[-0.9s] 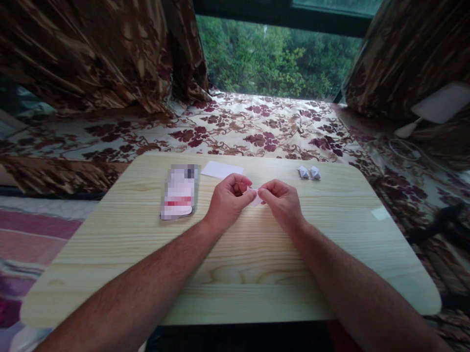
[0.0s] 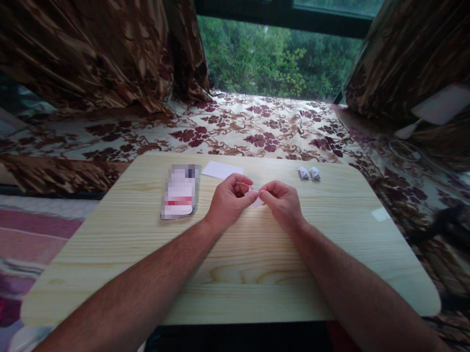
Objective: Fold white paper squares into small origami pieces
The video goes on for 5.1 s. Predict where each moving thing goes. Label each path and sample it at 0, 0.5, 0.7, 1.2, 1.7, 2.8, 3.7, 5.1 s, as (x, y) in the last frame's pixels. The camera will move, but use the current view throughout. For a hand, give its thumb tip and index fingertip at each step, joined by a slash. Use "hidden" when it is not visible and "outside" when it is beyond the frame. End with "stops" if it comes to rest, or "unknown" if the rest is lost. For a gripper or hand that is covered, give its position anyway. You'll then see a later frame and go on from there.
left hand: (259, 194)/(252, 185) (260, 196)/(254, 187) (259, 195)/(252, 186) (256, 193)/(250, 184) (258, 193)/(253, 186) (257, 195)/(250, 194) (256, 195)/(251, 195) (253, 192)/(252, 184)

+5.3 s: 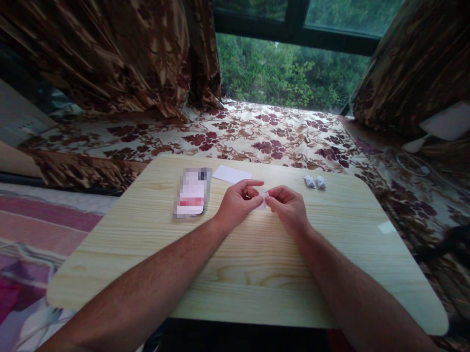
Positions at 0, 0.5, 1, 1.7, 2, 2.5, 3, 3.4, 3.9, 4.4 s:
left hand: (265, 199)/(264, 184) (263, 197)/(260, 193) (264, 197)/(264, 192) (264, 199)/(264, 196) stops
right hand: (266, 197)/(268, 197) (267, 197)/(271, 187) (268, 197)/(270, 196) (268, 200)/(268, 197) stops

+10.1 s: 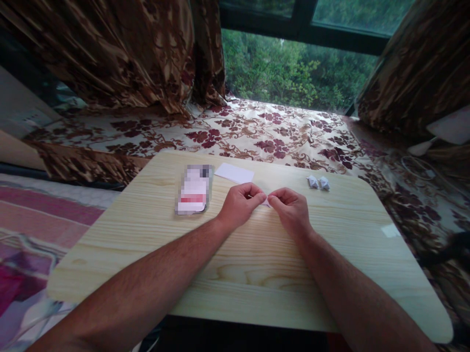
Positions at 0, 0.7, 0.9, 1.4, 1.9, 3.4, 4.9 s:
small partly folded white paper: (267, 200) (264, 192) (264, 193) (267, 191) (268, 194) (266, 197) (265, 206)
left hand: (267, 196)/(263, 200) (261, 186)/(259, 190) (262, 187)/(260, 190) (265, 193)/(258, 192) (264, 193)/(261, 193) (265, 197)/(263, 188) (266, 200)/(265, 196)
right hand: (269, 197)/(269, 200) (273, 192)/(272, 190) (268, 195)/(269, 199) (270, 195)/(273, 191) (272, 195)/(275, 189) (268, 196)/(271, 187) (268, 201)/(268, 201)

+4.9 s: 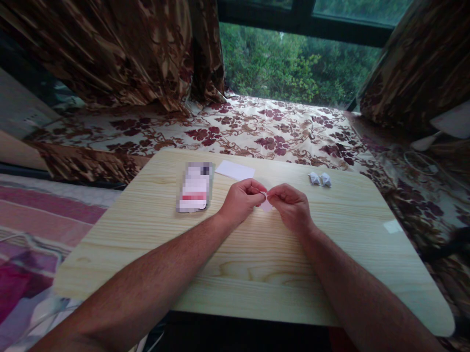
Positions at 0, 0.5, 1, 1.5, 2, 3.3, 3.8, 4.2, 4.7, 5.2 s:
small partly folded white paper: (267, 202) (267, 202) (267, 202) (268, 198) (268, 200) (270, 192) stops
right hand: (269, 198)/(269, 198) (272, 199)/(268, 196) (273, 198)/(270, 198) (271, 195)/(276, 191) (272, 198)/(273, 194) (276, 190)/(275, 186) (272, 192)/(273, 195) stops

